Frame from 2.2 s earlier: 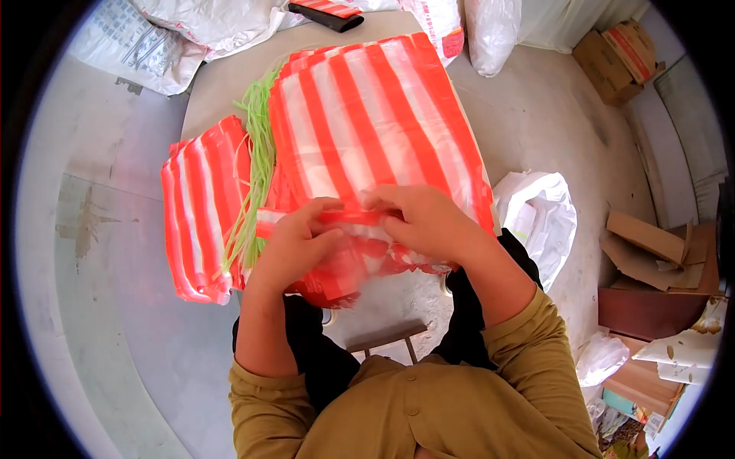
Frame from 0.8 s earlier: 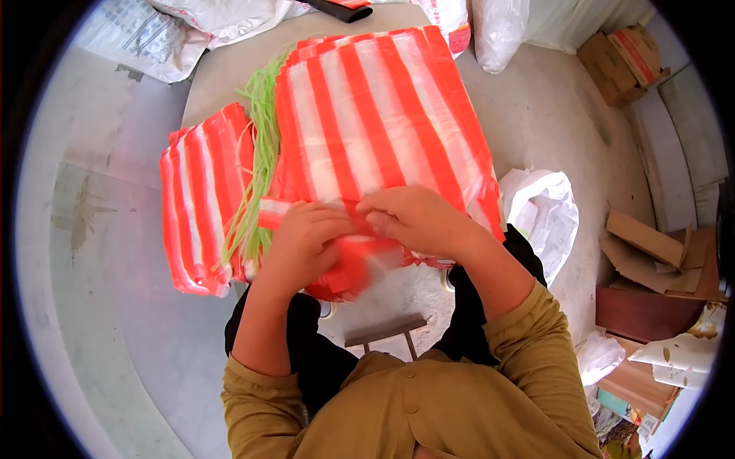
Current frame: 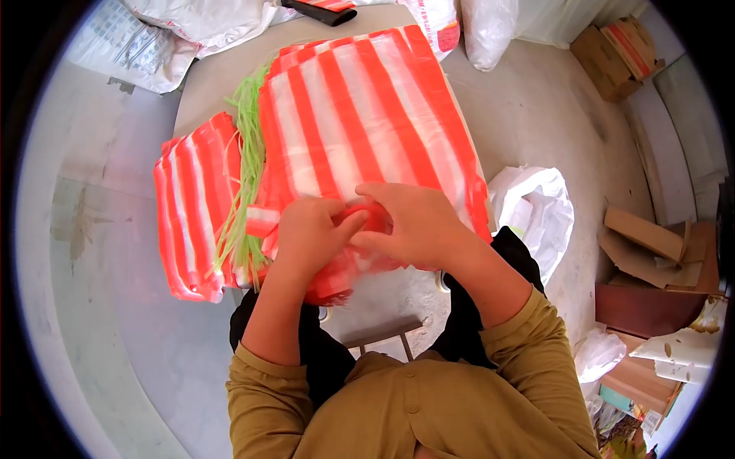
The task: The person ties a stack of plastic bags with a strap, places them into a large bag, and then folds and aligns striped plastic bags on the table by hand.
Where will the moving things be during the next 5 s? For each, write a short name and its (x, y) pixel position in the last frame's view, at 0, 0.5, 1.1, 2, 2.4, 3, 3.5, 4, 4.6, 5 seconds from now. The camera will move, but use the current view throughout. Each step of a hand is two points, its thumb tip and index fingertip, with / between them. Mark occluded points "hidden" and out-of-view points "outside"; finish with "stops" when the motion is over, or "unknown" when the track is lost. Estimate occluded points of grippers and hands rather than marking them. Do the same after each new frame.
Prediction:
red and white striped plastic bag: (358, 138) (359, 137) (362, 137) (391, 136) (394, 136) (401, 136) stops
left hand: (361, 216)/(340, 223) (365, 215)/(337, 222) (361, 222)/(351, 197) (383, 242)/(410, 205) (380, 229)/(401, 199) (384, 224)/(403, 195) (384, 224)/(402, 196) (385, 224)/(405, 198) (380, 222)/(399, 195) (372, 218)/(389, 194)
right hand: (363, 236)/(366, 194) (399, 201)/(388, 186) (394, 197)/(387, 185) (482, 158)/(477, 143) (479, 153)/(476, 132) (473, 160)/(462, 135) (486, 163)/(468, 151) (470, 163)/(468, 138) (487, 155)/(472, 133) (496, 138)/(466, 123)

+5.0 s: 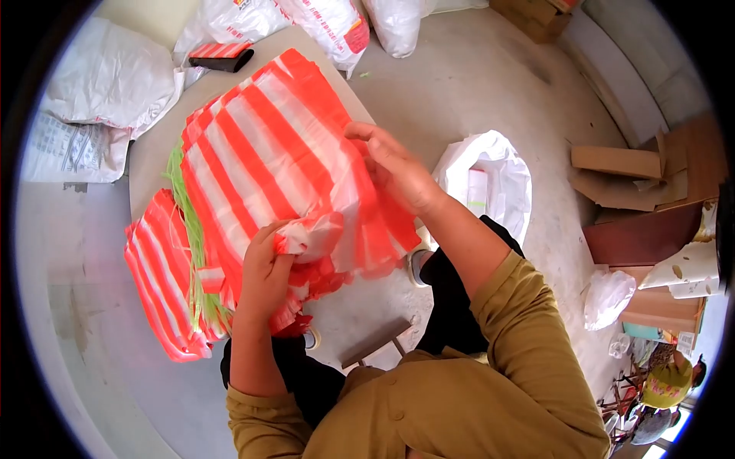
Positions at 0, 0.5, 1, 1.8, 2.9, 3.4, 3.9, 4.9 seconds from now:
red and white striped plastic bag: (280, 170) (283, 168) (280, 169) (269, 179) (265, 179) (263, 182) (261, 183) (256, 186)
left hand: (285, 253)/(295, 226) (286, 248)/(295, 226) (297, 257)/(306, 227) (311, 269)/(317, 240) (303, 260)/(307, 252) (293, 266)/(294, 236) (299, 265)/(284, 233) (303, 263)/(290, 235)
right hand: (369, 136)/(345, 130) (350, 157)/(337, 159) (368, 205)/(365, 149) (316, 210)/(302, 212) (316, 208)/(306, 203) (331, 238)/(328, 229) (316, 240)/(296, 235) (327, 238)/(325, 231)

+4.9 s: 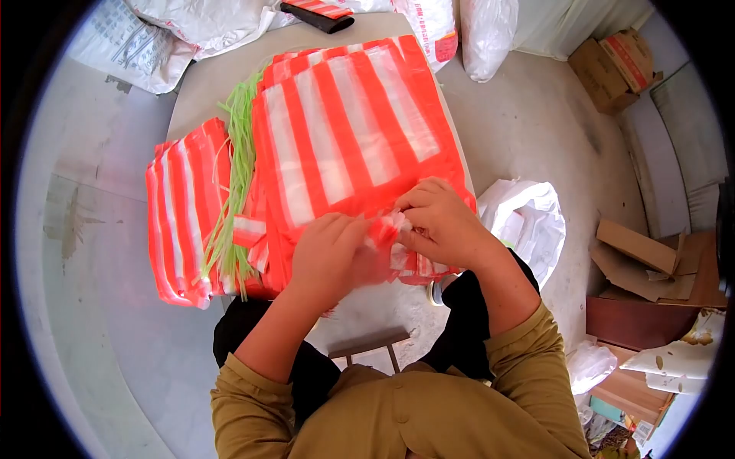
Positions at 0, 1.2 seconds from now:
left hand: (369, 249)/(370, 217) (329, 243)/(335, 211)
right hand: (406, 233)/(406, 225) (408, 236)/(387, 212)

